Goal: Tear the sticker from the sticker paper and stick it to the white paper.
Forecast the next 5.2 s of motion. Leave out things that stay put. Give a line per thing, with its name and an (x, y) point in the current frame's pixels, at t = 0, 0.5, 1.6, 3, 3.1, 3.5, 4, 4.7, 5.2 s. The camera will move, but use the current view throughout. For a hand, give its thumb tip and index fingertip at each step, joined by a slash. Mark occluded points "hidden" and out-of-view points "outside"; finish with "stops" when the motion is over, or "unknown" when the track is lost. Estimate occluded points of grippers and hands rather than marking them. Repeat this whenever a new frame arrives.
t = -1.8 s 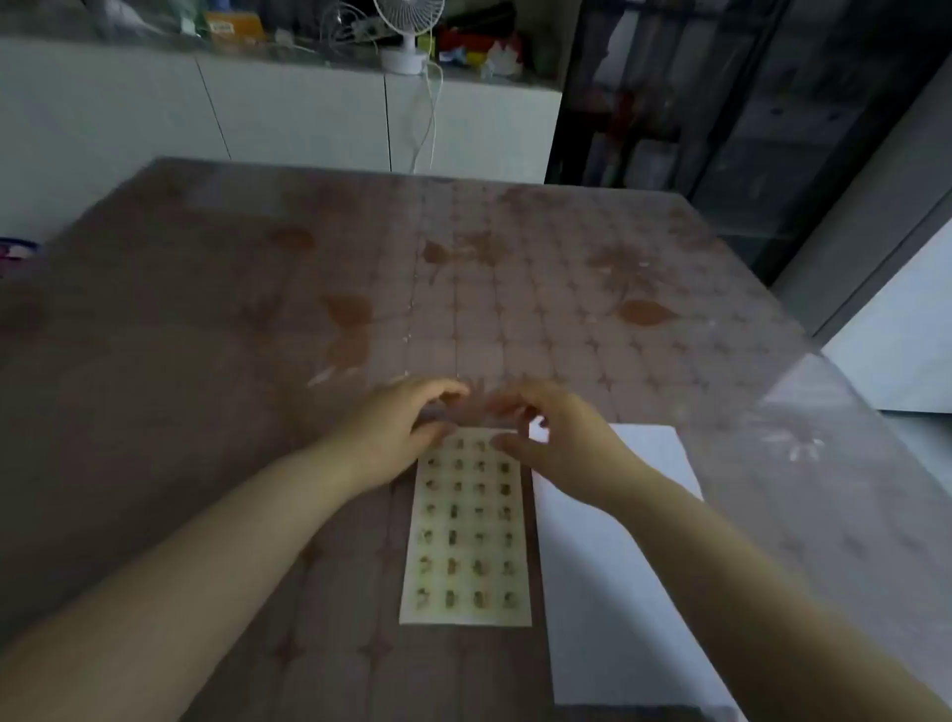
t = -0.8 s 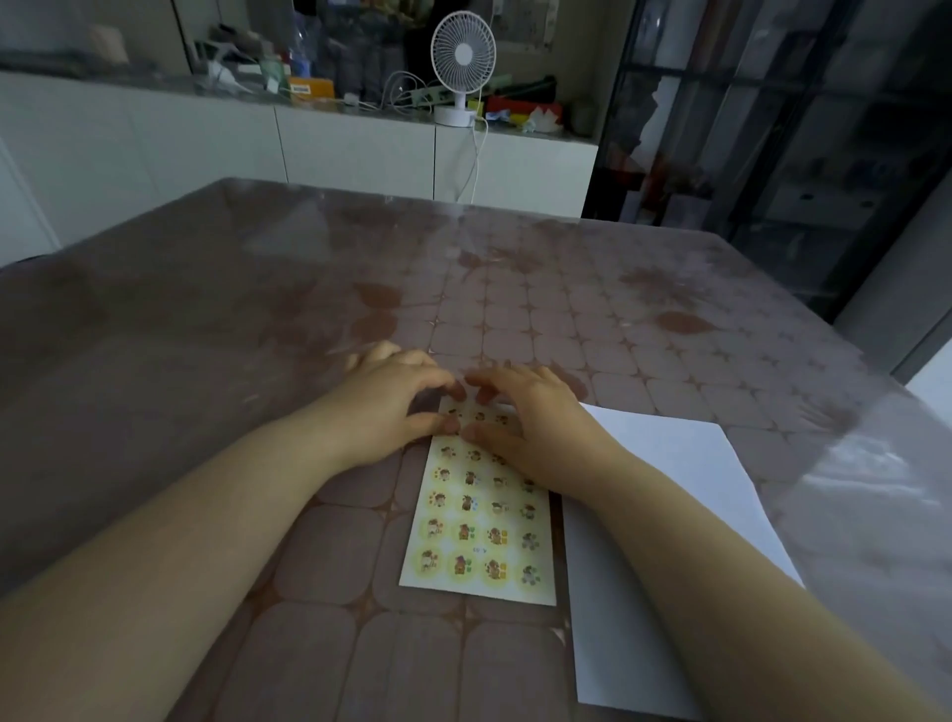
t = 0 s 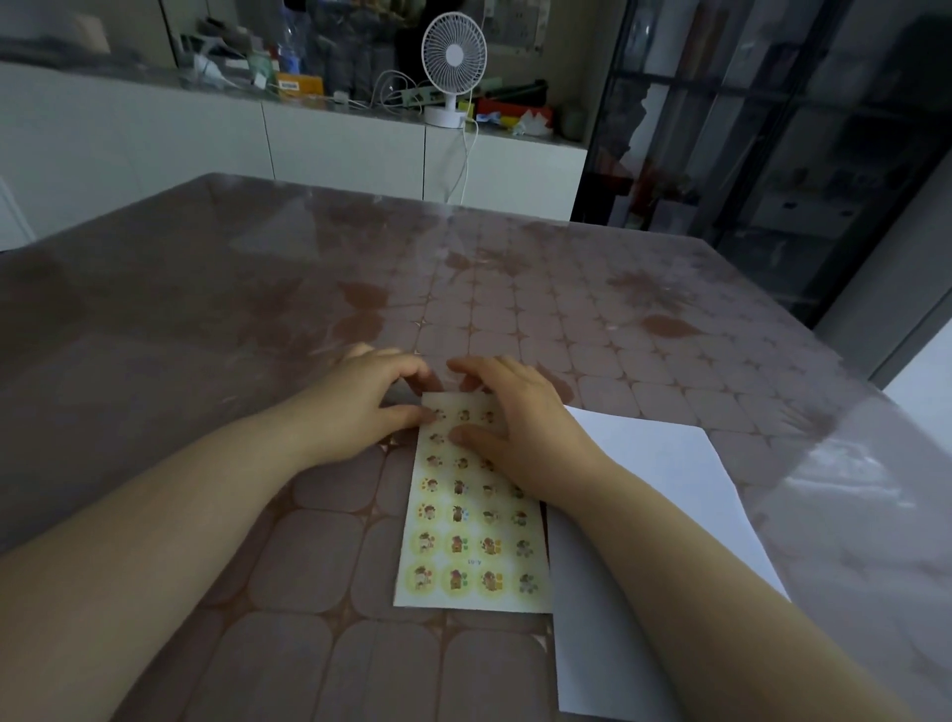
yellow sticker sheet: (474, 499) (490, 483) (500, 471) (493, 472) (492, 467) (502, 460) (504, 462) (472, 460) (466, 467)
round yellow cartoon sticker: (439, 414) (446, 389) (456, 381) (450, 373) (456, 369) (463, 364) stops
round yellow cartoon sticker: (488, 417) (496, 395) hidden hidden hidden hidden hidden hidden hidden
round yellow cartoon sticker: (436, 438) (446, 418) (457, 407) hidden hidden hidden hidden (459, 392) (453, 395)
left hand: (440, 410)/(449, 385) (438, 375)/(455, 352) (455, 358)/(454, 289) (445, 345)/(437, 300) (447, 346)/(434, 302) (455, 381)/(450, 318) (465, 380)/(457, 315) (459, 374)/(449, 277) (457, 353)/(476, 379)
right hand: (447, 424)/(444, 355) (450, 386)/(450, 372) (462, 367)/(459, 357) (452, 380)/(450, 366) (456, 373)/(455, 360) (462, 364)/(462, 354) (465, 368)/(464, 371) (480, 351)/(485, 320) (476, 360)/(493, 352)

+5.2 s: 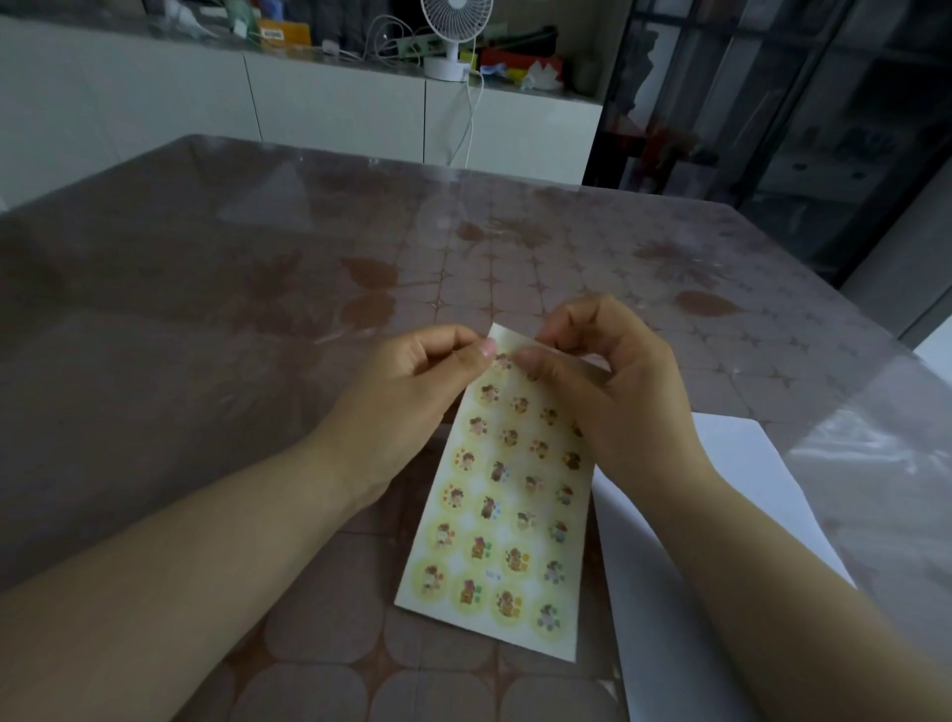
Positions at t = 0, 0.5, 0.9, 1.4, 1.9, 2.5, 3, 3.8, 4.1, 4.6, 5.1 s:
yellow sticker sheet: (513, 484) (524, 477) (521, 488) (519, 499) (513, 494) (506, 494) (505, 471) (512, 477) (517, 489) (522, 495) (533, 505)
round yellow cartoon sticker: (504, 362) (505, 353) (496, 370) (496, 386) (501, 385) (645, 377) (608, 423) stops
round yellow cartoon sticker: hidden hidden hidden hidden hidden (512, 402) (502, 378) (506, 382) (512, 390) (521, 390) (521, 391)
round yellow cartoon sticker: hidden hidden hidden hidden hidden (537, 413) (529, 385) (533, 388) (541, 391) hidden hidden
round yellow cartoon sticker: hidden (593, 380) (581, 389) hidden hidden (564, 422) (557, 390) (563, 393) (571, 398) (576, 401) (579, 402)
round yellow cartoon sticker: (489, 395) (493, 386) (486, 402) hidden hidden hidden hidden hidden (483, 415) (480, 421) (484, 428)
round yellow cartoon sticker: (519, 405) (523, 393) (516, 407) (513, 427) (509, 422) (505, 430) (499, 407) (503, 412) (509, 420) (511, 424) (515, 430)
left hand: (494, 345)/(515, 375) (504, 341)/(531, 353) (485, 339)/(516, 360) (518, 420)/(527, 355) (510, 408)/(529, 360) (503, 413)/(524, 333) (489, 391)/(505, 348) (492, 393)/(508, 348) (497, 403)/(508, 370) (522, 364)/(532, 326) (523, 372)/(529, 301)
right hand: (515, 352)/(539, 345) (510, 345)/(509, 322) (499, 358)/(497, 352) (492, 376)/(490, 372) (489, 376)/(483, 375) (632, 362)/(636, 361) (596, 411)/(605, 423) (587, 380)/(603, 383) (525, 394)/(522, 367) (522, 385)/(514, 364) (517, 384)/(516, 364)

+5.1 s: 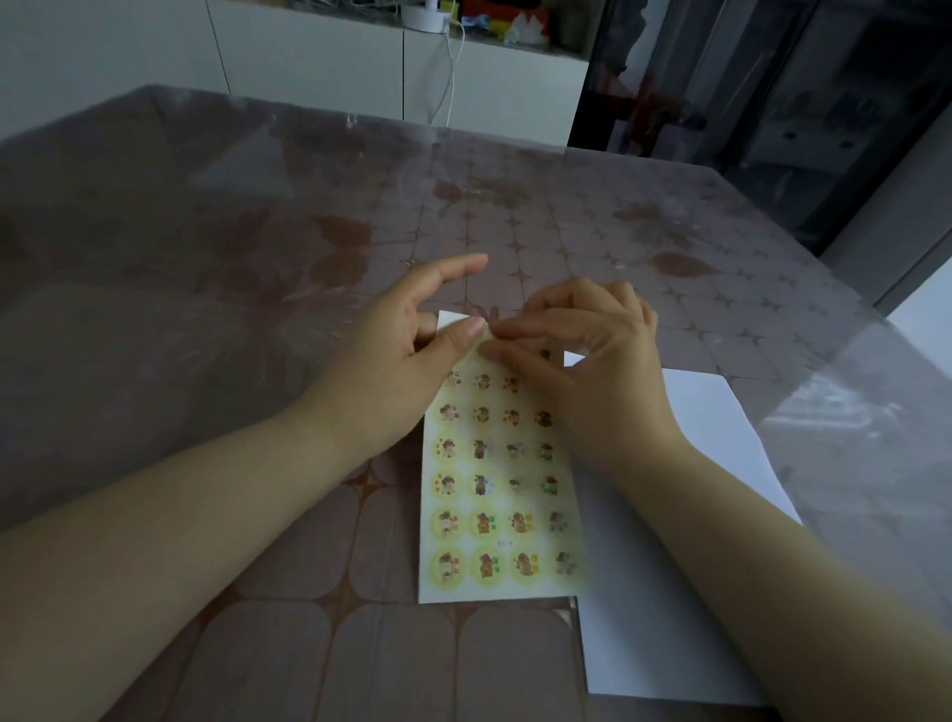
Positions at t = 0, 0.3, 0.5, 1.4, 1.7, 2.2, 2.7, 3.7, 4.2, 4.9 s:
yellow sticker sheet: (498, 453) (500, 453) (480, 455) (471, 452) (475, 456) (494, 458) (485, 451) (473, 459) (465, 470) (467, 466)
round yellow cartoon sticker: (488, 342) (487, 348) (484, 358) (612, 388) stops
round yellow cartoon sticker: hidden hidden hidden (496, 357) (500, 360) (505, 358) (498, 350) (498, 356) (642, 387) (643, 393)
round yellow cartoon sticker: (544, 353) (547, 356) (535, 362) (530, 361) (532, 366) (537, 359) hidden hidden (520, 377) (522, 372)
round yellow cartoon sticker: (482, 381) (483, 383) (471, 383) (464, 380) (467, 385) (475, 388) (465, 381) (458, 386) (455, 396) (456, 394)
left hand: (489, 322)/(496, 251) (483, 321)/(493, 253) (472, 322)/(482, 267) (464, 320)/(482, 286) (464, 322)/(480, 288) (470, 322)/(503, 288) (493, 341)/(501, 283) (483, 333)/(489, 274) (486, 341)/(503, 334) (483, 337)/(500, 334)
right hand: (482, 334)/(483, 316) (483, 338)/(486, 333) (483, 356)/(478, 347) (602, 375)/(606, 378) (599, 355)/(619, 347) (496, 364)/(501, 331) (494, 349)/(488, 325) (489, 367)/(498, 353) (634, 380)/(632, 378) (632, 381)/(655, 357)

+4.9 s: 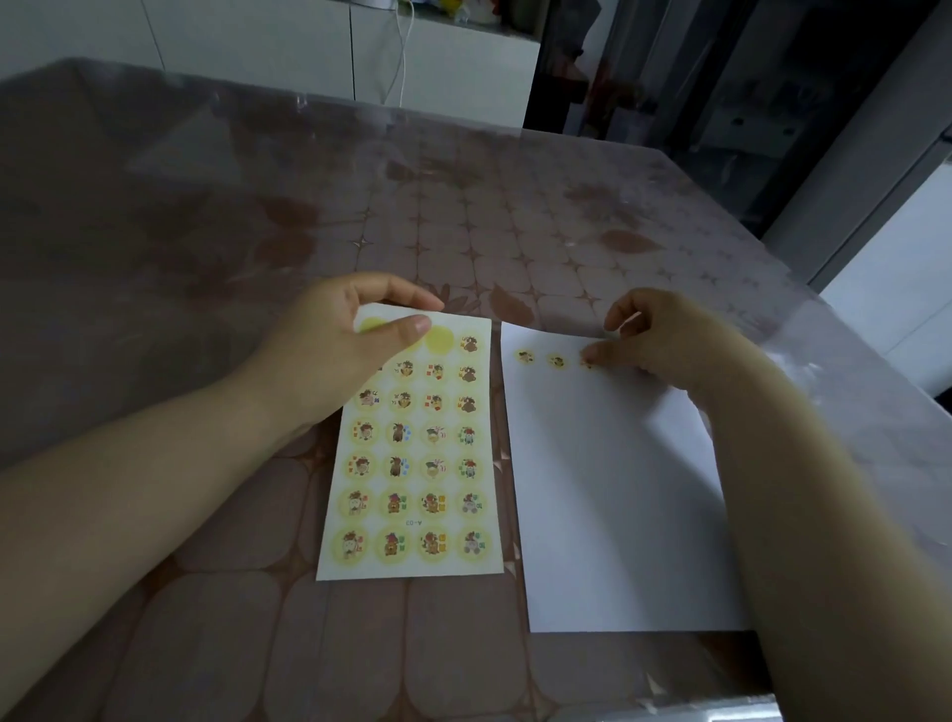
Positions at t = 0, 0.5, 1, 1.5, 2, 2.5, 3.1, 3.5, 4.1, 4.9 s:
yellow sticker sheet: (418, 438) (418, 437) (429, 447) (426, 450) (416, 459) (414, 455) (422, 459) (458, 378) (489, 397) (490, 392)
round yellow cartoon sticker: (469, 344) (463, 336) (448, 331) (446, 341) (596, 297) (631, 366) hidden hidden (625, 368) (625, 368)
round yellow cartoon sticker: hidden (370, 370) (365, 389) (363, 390) (360, 395) (361, 395) (362, 395) (417, 308) (439, 327) (439, 316)
round yellow cartoon sticker: (405, 368) (402, 369) (399, 381) (395, 385) (389, 391) (385, 389) (396, 391) (448, 312) hidden hidden
left hand: (429, 311)/(445, 307) (432, 318)/(440, 311) (448, 325)/(453, 291) (439, 325)/(449, 292) (436, 329)/(447, 318) (434, 330)/(445, 321) (436, 324)/(456, 311) (405, 282)/(421, 277) (434, 321)/(441, 240) (443, 309)/(445, 220)
right hand: (578, 351)/(599, 328) (463, 347)/(465, 321) (448, 336)/(443, 298) (444, 343)/(442, 322) (584, 291)/(583, 293) (617, 359)/(619, 352) (513, 304)/(537, 321) (499, 319)/(538, 304) (438, 321)/(438, 293) (437, 307)/(439, 294)

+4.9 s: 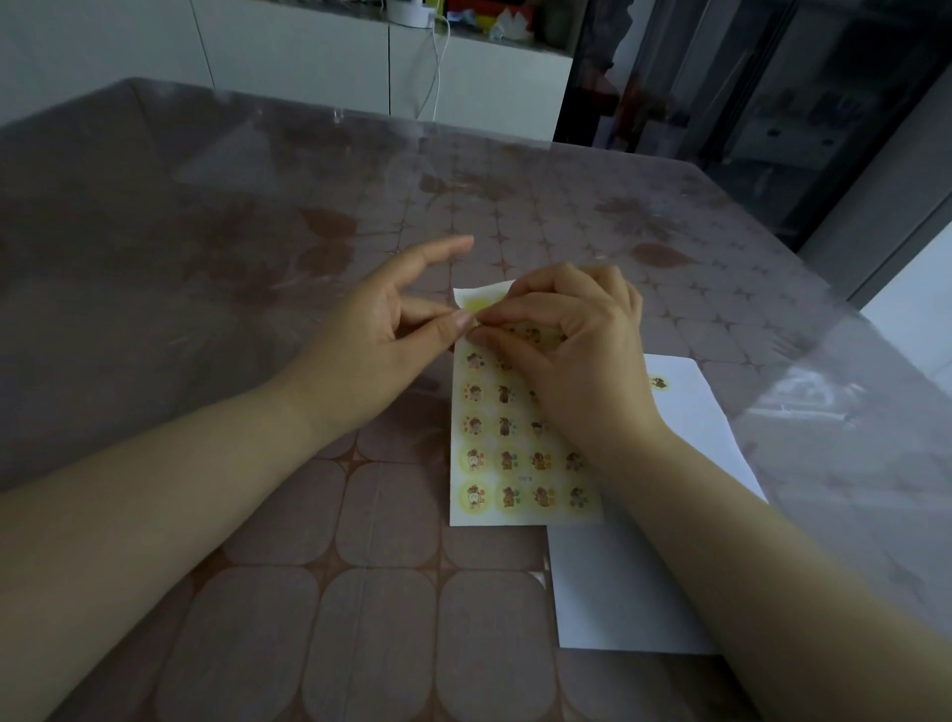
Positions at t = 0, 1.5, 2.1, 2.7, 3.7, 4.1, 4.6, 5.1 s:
round yellow cartoon sticker: (474, 326) (473, 323) (470, 338) (475, 321) (494, 321) (482, 336) (478, 327) (477, 339)
left hand: (478, 320)/(484, 234) (471, 317)/(453, 243) (468, 352)/(460, 261) (478, 325)/(457, 244) (479, 356)/(506, 283) (481, 350)/(499, 305) (461, 312)/(493, 285) (464, 317)/(484, 291)
right hand: (473, 318)/(475, 305) (471, 321)/(467, 299) (470, 330)/(467, 327) (476, 311)/(474, 298) (494, 309)/(489, 312) (485, 338)/(490, 313) (480, 324)/(495, 296) (474, 335)/(482, 296)

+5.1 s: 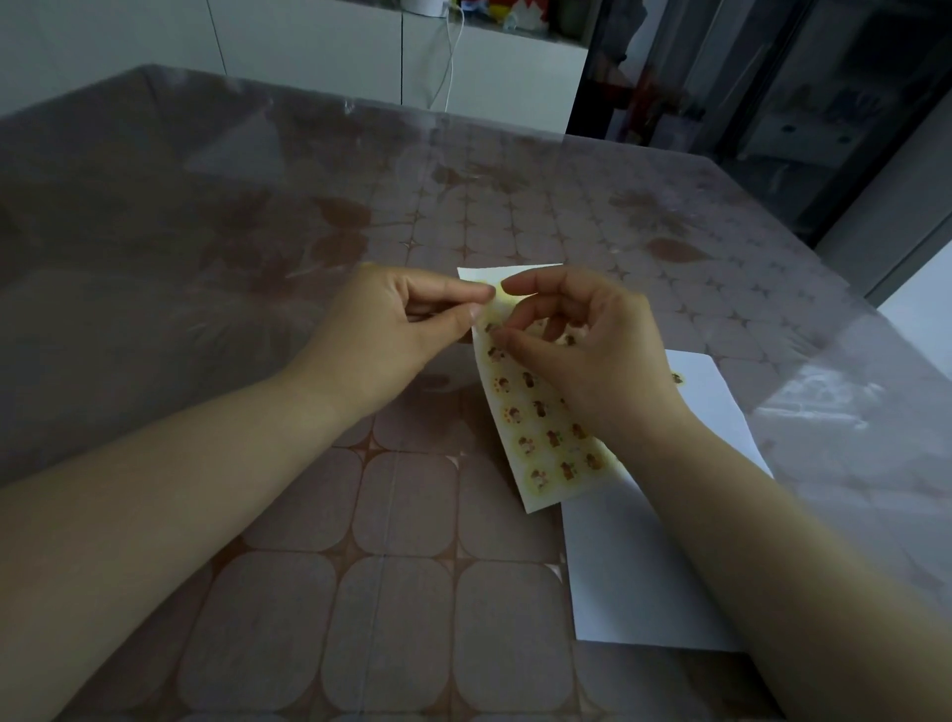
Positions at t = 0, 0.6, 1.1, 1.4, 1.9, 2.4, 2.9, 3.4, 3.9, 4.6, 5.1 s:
yellow sticker sheet: (543, 386) (475, 386) (481, 393) (488, 391) (502, 391) (515, 387) (516, 385) (518, 385) (518, 383) (509, 403) (477, 391)
round yellow cartoon sticker: (495, 330) (585, 381) (574, 385) (573, 385) hidden hidden hidden hidden hidden hidden (573, 390)
round yellow cartoon sticker: hidden (465, 326) (473, 335) (479, 329) (480, 329) (488, 318) (492, 317) (495, 320) (499, 313) (495, 339) (611, 396)
left hand: (482, 307)/(504, 282) (448, 306)/(454, 295) (456, 316)/(448, 252) (458, 311)/(450, 258) (455, 311)/(470, 297) (479, 304)/(476, 259) (480, 301)/(469, 216) (480, 303)/(477, 213) (484, 302)/(484, 189) (474, 317)/(478, 233) (450, 306)/(449, 247)
right hand: (492, 326)/(502, 287) (569, 377)/(579, 360) (560, 384)/(586, 355) (558, 385)/(596, 353) (560, 290)/(546, 265) (494, 324)/(487, 288) (497, 309)/(496, 282) (494, 314)/(499, 296) (500, 309)/(499, 288) (486, 336)/(490, 329) (598, 397)/(606, 393)

